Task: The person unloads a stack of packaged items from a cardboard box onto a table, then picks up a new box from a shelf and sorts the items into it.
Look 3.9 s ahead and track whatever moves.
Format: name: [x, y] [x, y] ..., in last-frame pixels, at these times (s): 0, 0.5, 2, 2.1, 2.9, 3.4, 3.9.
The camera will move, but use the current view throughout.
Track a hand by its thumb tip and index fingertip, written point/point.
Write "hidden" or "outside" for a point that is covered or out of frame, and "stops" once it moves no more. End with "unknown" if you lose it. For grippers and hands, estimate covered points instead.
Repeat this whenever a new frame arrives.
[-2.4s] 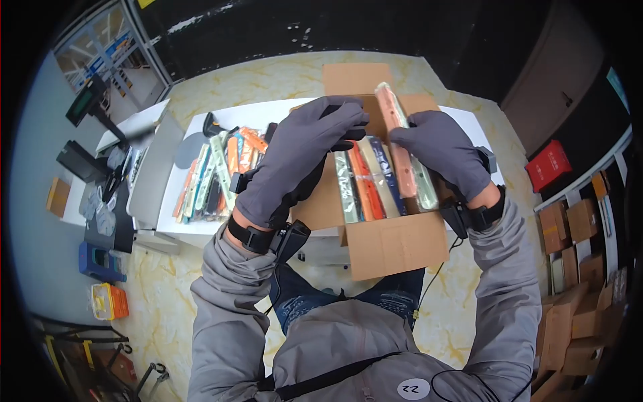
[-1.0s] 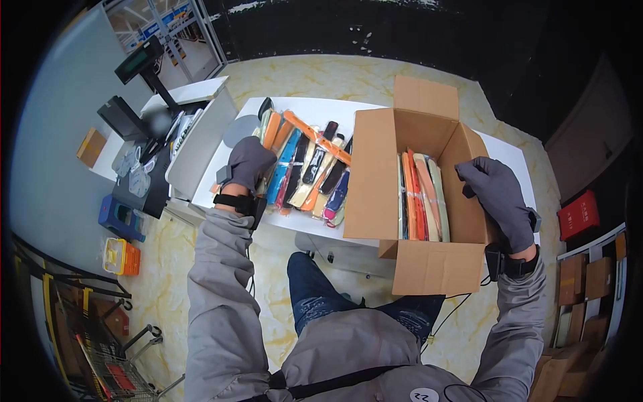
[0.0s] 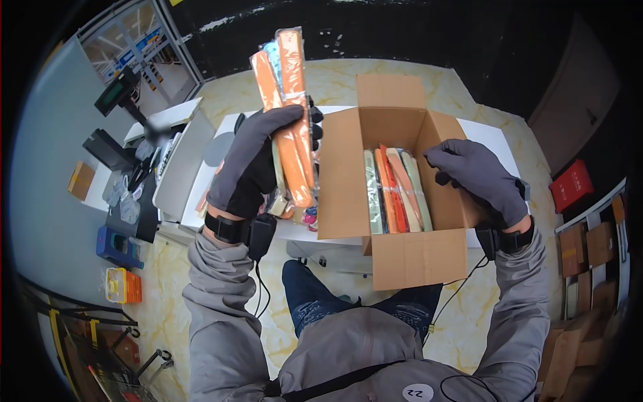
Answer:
orange wrapped packets: [291, 121] [422, 151] [439, 135] [425, 143] [405, 155] [424, 144] [426, 165]
blue and brown wrapped packets: [276, 85] [406, 109] [403, 134] [399, 139] [387, 119] [386, 138] [379, 138]
pale green and black packets: hidden hidden [385, 131] [386, 132] [373, 122] [372, 141] [364, 146]
pale green wrapped packet: [278, 166] [398, 184] hidden hidden hidden hidden [367, 159]
left hand: [291, 110]/[304, 112] [412, 128]/[420, 136] [411, 134]/[417, 142] [408, 132]/[415, 141] [394, 123]/[409, 135] [383, 119]/[396, 125] [362, 108]/[377, 112]
right hand: [435, 153]/[439, 163] [420, 155]/[430, 160] [448, 147]/[446, 142] [438, 152]/[438, 149] [400, 164]/[401, 162] [423, 147]/[429, 142] [423, 159]/[432, 149]

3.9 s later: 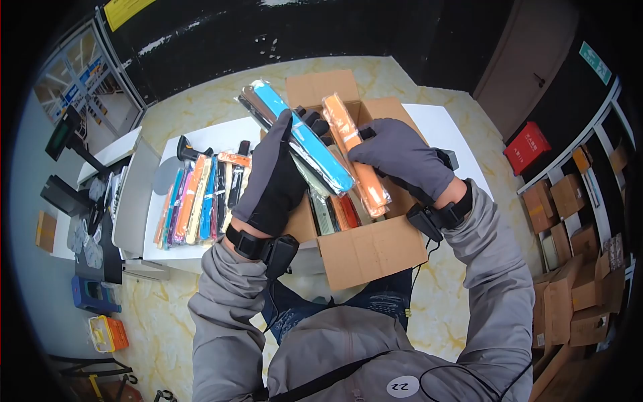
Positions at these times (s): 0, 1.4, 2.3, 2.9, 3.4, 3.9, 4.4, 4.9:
orange wrapped packets: [357, 156] [328, 215] stops
blue and brown wrapped packets: [303, 138] [349, 140] [356, 133] [355, 171] [333, 184] stops
pale green and black packets: [293, 149] [319, 137] [326, 137] [302, 134] [344, 148] [365, 130] [341, 143] [341, 147]
pale green wrapped packet: [298, 161] [310, 136] [310, 137] [298, 145] [326, 151] [320, 144] [315, 141] [315, 138]
left hand: [284, 111]/[302, 111] [337, 133]/[342, 134] [332, 128]/[340, 135] [297, 116]/[315, 107] [345, 136]/[360, 142] [340, 138]/[347, 124] [317, 124]/[336, 133] [321, 123]/[338, 128]
right hand: [355, 150]/[365, 138] [348, 142]/[350, 146] [349, 136]/[354, 134] [350, 147]/[358, 142] [353, 119]/[347, 131] [377, 98]/[369, 106] [337, 119]/[342, 132] [333, 126]/[337, 141]

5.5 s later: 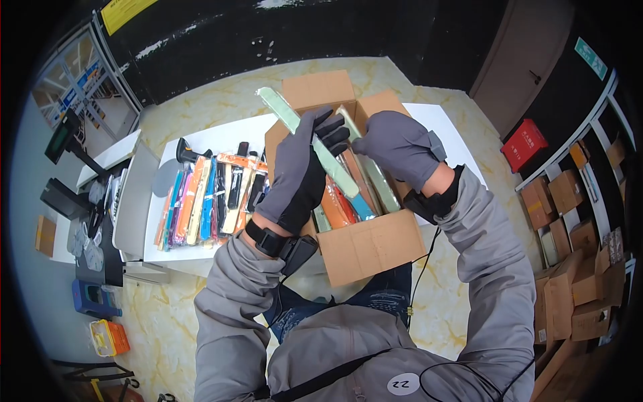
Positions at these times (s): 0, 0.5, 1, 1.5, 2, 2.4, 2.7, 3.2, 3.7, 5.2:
pale green and black packets: [370, 166] [350, 181] stops
pale green wrapped packet: [310, 143] [336, 142] [352, 165] [359, 177] [359, 177] [359, 177] [359, 177] [359, 177] [359, 177] hidden
navy and turquoise packets: hidden hidden hidden [171, 214] [174, 207] [163, 202] [148, 206] [132, 197] [111, 166] [291, 64]
cream and turquoise packets: hidden hidden hidden hidden hidden [158, 202] [141, 207] [122, 200] [100, 176] [278, 86]
turquoise, cream and gray packets: hidden hidden hidden hidden hidden hidden [144, 212] [127, 204] [104, 178] [276, 97]
left hand: [306, 114]/[327, 111] [324, 127]/[335, 124] [200, 156]/[192, 148] [172, 205]/[160, 215] [176, 215]/[168, 216] [170, 216]/[165, 217] [155, 217]/[149, 221] [137, 200]/[133, 203] [107, 166]/[112, 163] [289, 77]/[308, 93]
right hand: [358, 137]/[373, 136] [341, 149]/[352, 157] [360, 151]/[369, 159] [362, 150]/[362, 155] [362, 150]/[358, 151] [362, 151]/[358, 152] [361, 150]/[358, 153] [364, 150]/[361, 153] [362, 150]/[358, 153] [307, 65]/[321, 74]

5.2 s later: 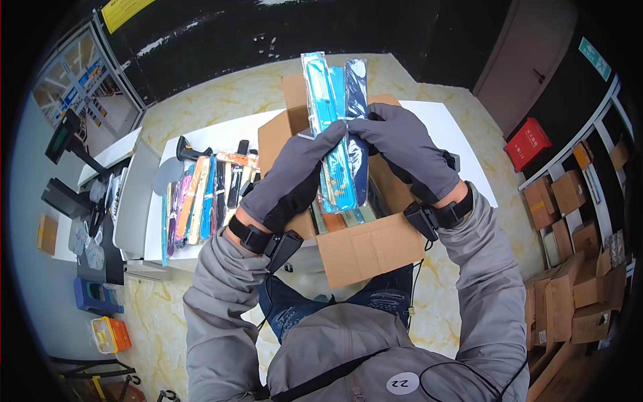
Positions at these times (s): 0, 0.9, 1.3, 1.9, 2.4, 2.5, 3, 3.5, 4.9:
navy and turquoise packets: [355, 134] [357, 141] [361, 136] [359, 135] [378, 153] [373, 153] [354, 199] stops
cream and turquoise packets: [329, 131] [331, 133] [324, 132] [308, 127] [306, 120] [308, 127] [318, 133] [330, 116] [356, 135]
turquoise, cream and gray packets: [327, 139] [327, 142] [324, 139] [311, 130] [302, 122] [309, 128] [328, 138] [341, 141] [319, 133]
left hand: [340, 129]/[346, 136] [333, 116]/[337, 125] [336, 121]/[340, 120] [328, 114]/[329, 113] [301, 95]/[310, 105] [308, 104]/[315, 113] [329, 116]/[335, 125] [334, 130]/[344, 133] [333, 129]/[334, 122]
right hand: [352, 123]/[354, 123] [352, 123]/[361, 133] [355, 116]/[362, 125] [344, 142]/[351, 133] [366, 152]/[377, 145] [360, 151]/[373, 145] [351, 131]/[363, 110] [345, 147]/[351, 129] [364, 144]/[371, 133]

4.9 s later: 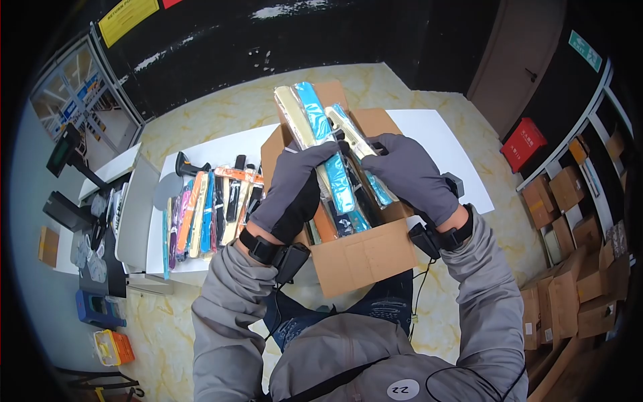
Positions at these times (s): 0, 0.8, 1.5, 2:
cream and turquoise packets: [360, 153] [370, 222] stops
turquoise, cream and gray packets: [320, 149] [340, 161] [345, 163] [343, 157]
left hand: [335, 145]/[336, 137] [345, 153]/[352, 150] [337, 149]/[345, 147] [337, 146]/[342, 144]
right hand: [367, 159]/[373, 147] [352, 142]/[353, 145] [361, 138]/[363, 139] [359, 134]/[360, 131]

